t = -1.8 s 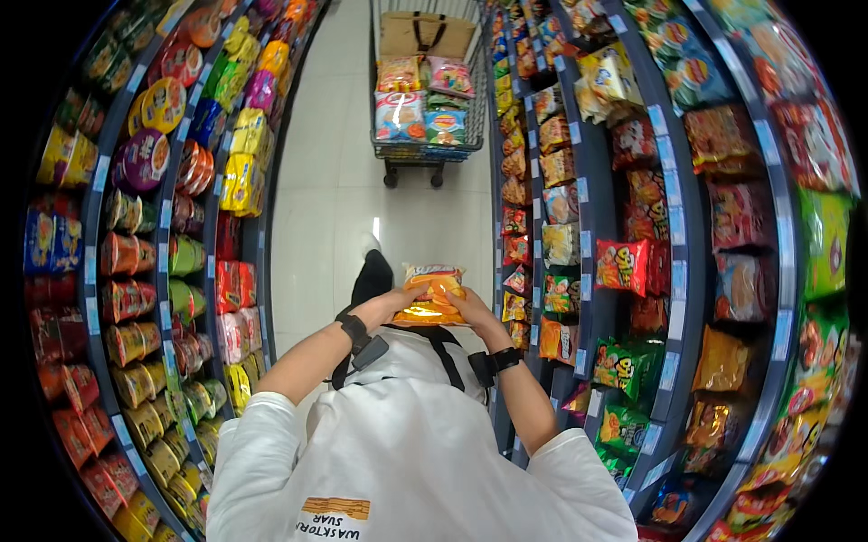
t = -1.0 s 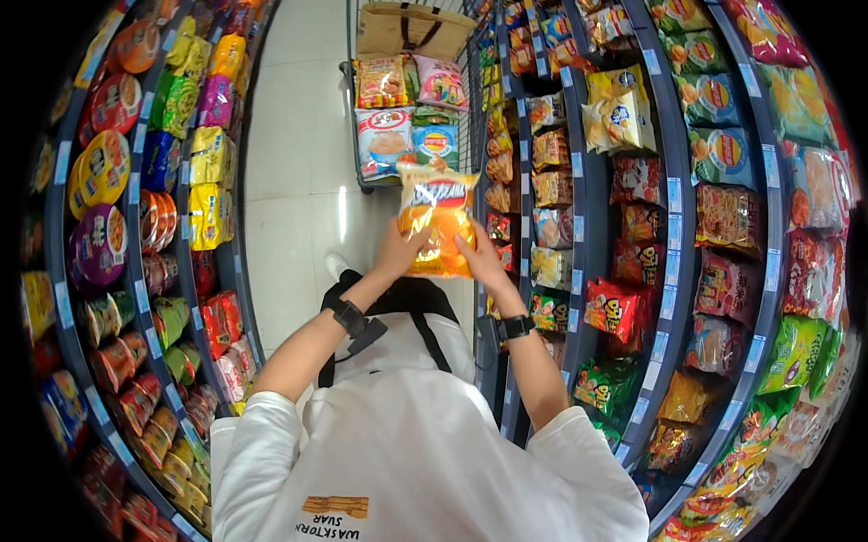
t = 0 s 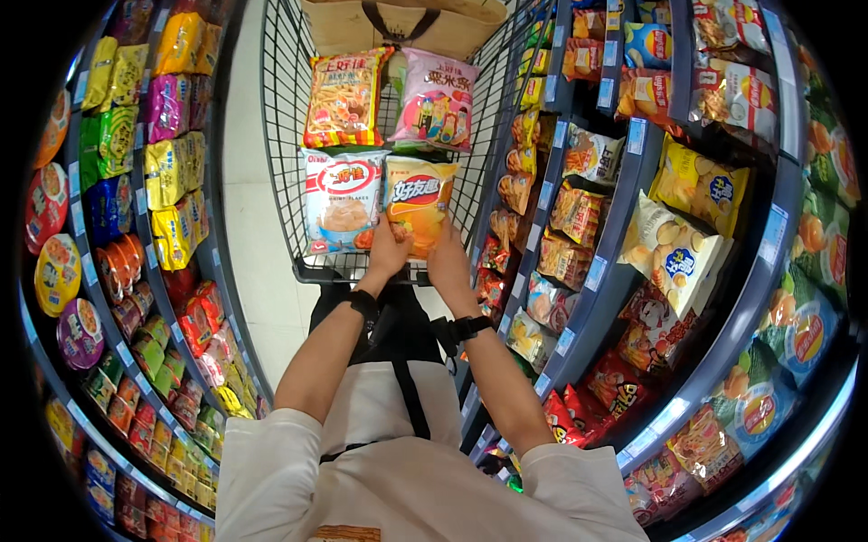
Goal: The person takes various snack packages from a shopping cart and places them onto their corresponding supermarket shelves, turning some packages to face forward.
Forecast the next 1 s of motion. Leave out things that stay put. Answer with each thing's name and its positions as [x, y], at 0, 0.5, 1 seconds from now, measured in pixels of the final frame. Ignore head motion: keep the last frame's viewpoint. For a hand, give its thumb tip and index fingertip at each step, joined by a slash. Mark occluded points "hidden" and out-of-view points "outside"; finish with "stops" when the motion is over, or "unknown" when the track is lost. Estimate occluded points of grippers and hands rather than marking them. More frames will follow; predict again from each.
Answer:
left hand: [409, 237]/[393, 216] [405, 240]/[392, 217] [375, 198]/[367, 166]
right hand: [433, 247]/[450, 215] [426, 240]/[447, 218] [395, 190]/[415, 161]

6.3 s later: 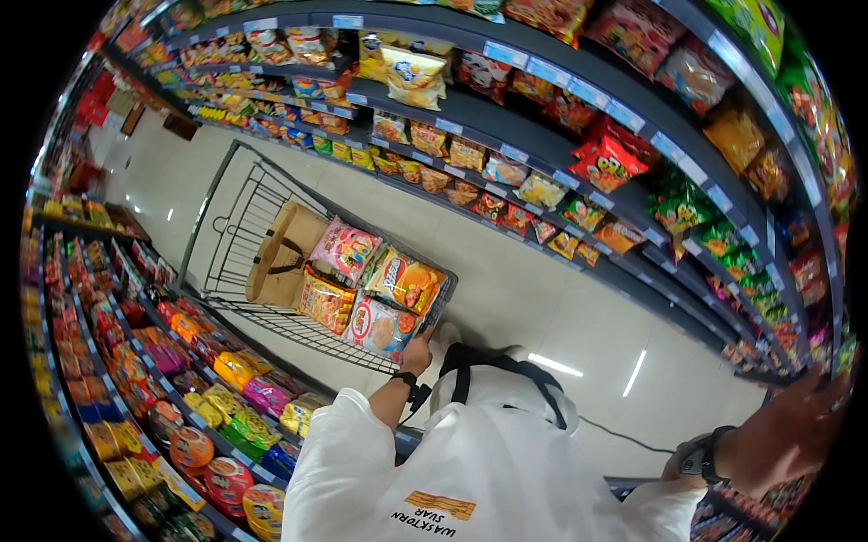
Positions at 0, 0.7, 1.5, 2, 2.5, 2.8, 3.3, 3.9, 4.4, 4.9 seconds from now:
wire shopping cart: [323, 268] [310, 284] [315, 277] [336, 271] [364, 290] [370, 300] [374, 308] stops
left hand: [424, 349]/[431, 327] [337, 260]/[347, 280] [451, 345]/[439, 330] [446, 349]/[429, 326] [444, 358]/[431, 348] [453, 368]/[445, 366] [463, 375]/[447, 359] [542, 356]/[535, 364] [673, 296]/[672, 295] [740, 256]/[740, 249]

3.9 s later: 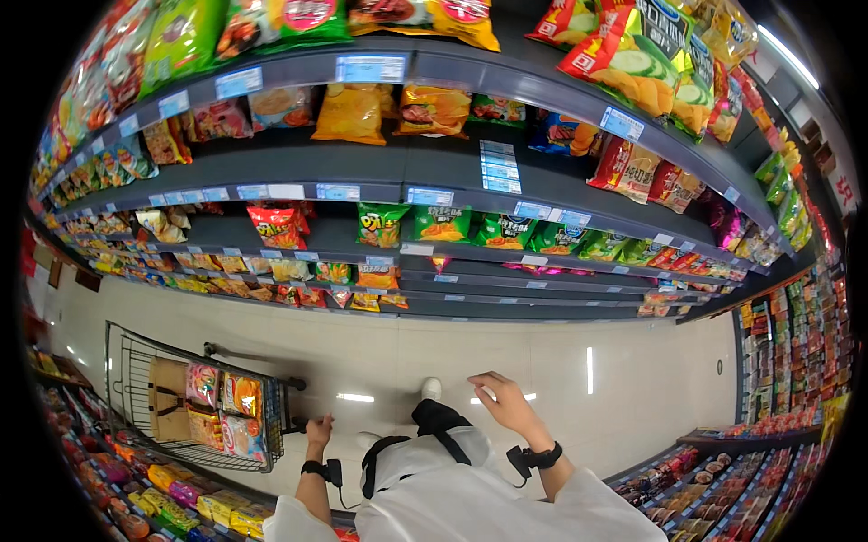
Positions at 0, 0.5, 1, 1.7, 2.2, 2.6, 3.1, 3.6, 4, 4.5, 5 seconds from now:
orange Orion chip bag: [434, 111] [434, 111] [434, 111] [434, 111] [434, 111] [430, 118] [435, 132] [466, 171] [412, 320] [395, 428] [316, 466]
left hand: [328, 416]/[329, 424] [373, 317]/[373, 316] [424, 227]/[419, 219] [424, 211]/[429, 189] [415, 201]/[415, 184] [425, 137]/[400, 109] [430, 139]/[406, 124] [476, 226]/[426, 202] [419, 345]/[388, 346] [379, 429]/[391, 424] [315, 472]/[316, 470]
right hand: [478, 391]/[471, 381] [508, 306]/[504, 289] [502, 238]/[504, 207] [507, 229]/[509, 199] [493, 174]/[491, 157] [456, 128]/[458, 120] [463, 141]/[464, 132] [490, 201]/[491, 173] [449, 334]/[425, 298] [393, 417]/[398, 415] [332, 455]/[325, 443]

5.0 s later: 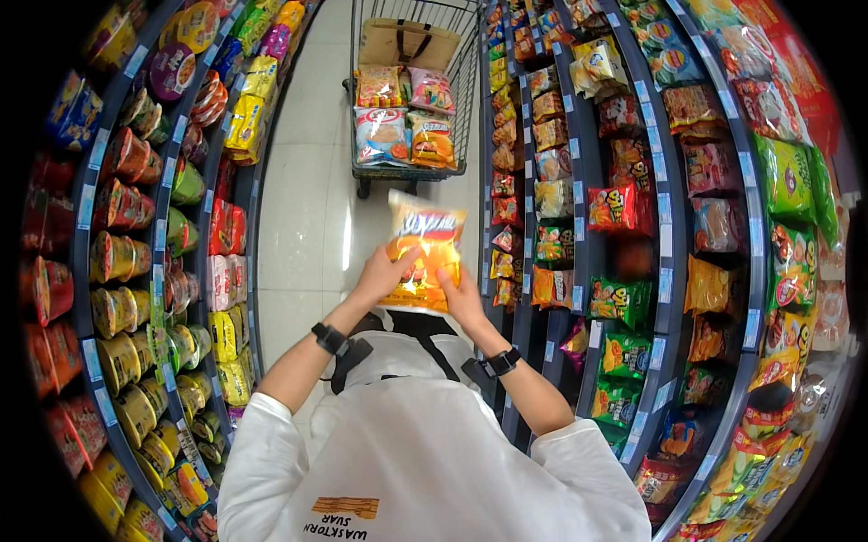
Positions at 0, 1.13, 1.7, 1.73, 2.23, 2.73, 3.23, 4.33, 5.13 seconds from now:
orange Orion chip bag: [423, 253] [394, 108] [385, 70] [384, 70] [388, 74] stops
wire shopping cart: [407, 92] [407, 92] [407, 92] [407, 92] [407, 92] [407, 92] [405, 76] [406, 72] [420, 79]
left hand: [417, 253]/[405, 247] [384, 105]/[370, 116] [385, 76]/[375, 66] [384, 74]/[375, 64] [395, 71]/[387, 61] [405, 84]/[398, 70] [389, 95]/[375, 84] [379, 203]/[385, 178] [445, 193]/[435, 195]
right hand: [440, 274]/[444, 263] [408, 111]/[413, 110] [397, 101]/[405, 93] [397, 102]/[404, 93] [409, 118]/[413, 111] [432, 124]/[435, 116] [449, 156]/[452, 147] [489, 360]/[493, 359] [571, 348]/[572, 343]

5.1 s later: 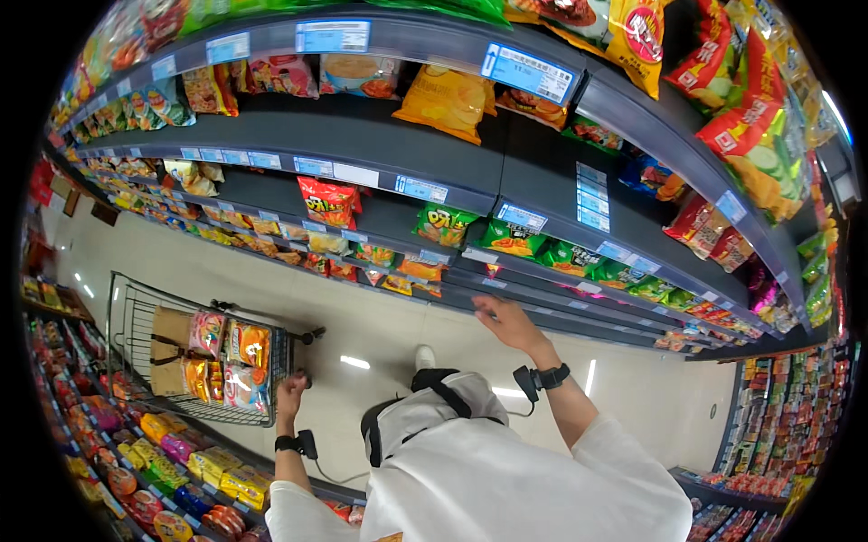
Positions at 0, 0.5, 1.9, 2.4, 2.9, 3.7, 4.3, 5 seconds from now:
yellow potato chip bag: [445, 102] [445, 102] [463, 186] [372, 358] [268, 436] [234, 452] [249, 381] [194, 328]
left hand: [304, 378]/[306, 384] [383, 216]/[383, 201] [439, 233]/[416, 192] [344, 364]/[347, 343] [253, 439]/[258, 418] [232, 458]/[233, 434] [241, 380]/[247, 393] [207, 352]/[205, 355]
right hand: [481, 319]/[479, 307] [465, 233]/[459, 216] [485, 227]/[491, 199] [411, 369]/[392, 322] [321, 401]/[310, 364] [236, 445]/[234, 424] [248, 369]/[247, 352] [210, 325]/[202, 315]

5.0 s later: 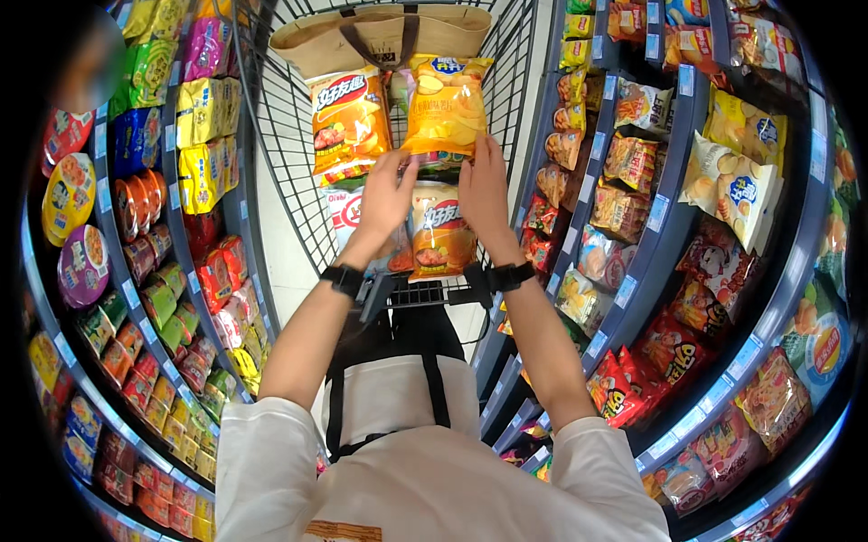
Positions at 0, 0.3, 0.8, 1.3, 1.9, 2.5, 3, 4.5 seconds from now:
orange Orion chip bag: [441, 230] [441, 230] [442, 224] [416, 266] [432, 369] [474, 491] [480, 503] outside
left hand: [409, 168]/[398, 152] [373, 261]/[373, 253] [444, 242]/[407, 216] [414, 266]/[402, 245] [428, 361]/[434, 323] [468, 487]/[488, 469] [460, 501]/[477, 489] [524, 474]/[531, 469]
right hand: [465, 165]/[480, 137] [442, 243]/[451, 220] [453, 252]/[474, 231] [429, 273]/[464, 254] [440, 371]/[467, 351] [469, 492]/[483, 483] [476, 501]/[478, 491] outside

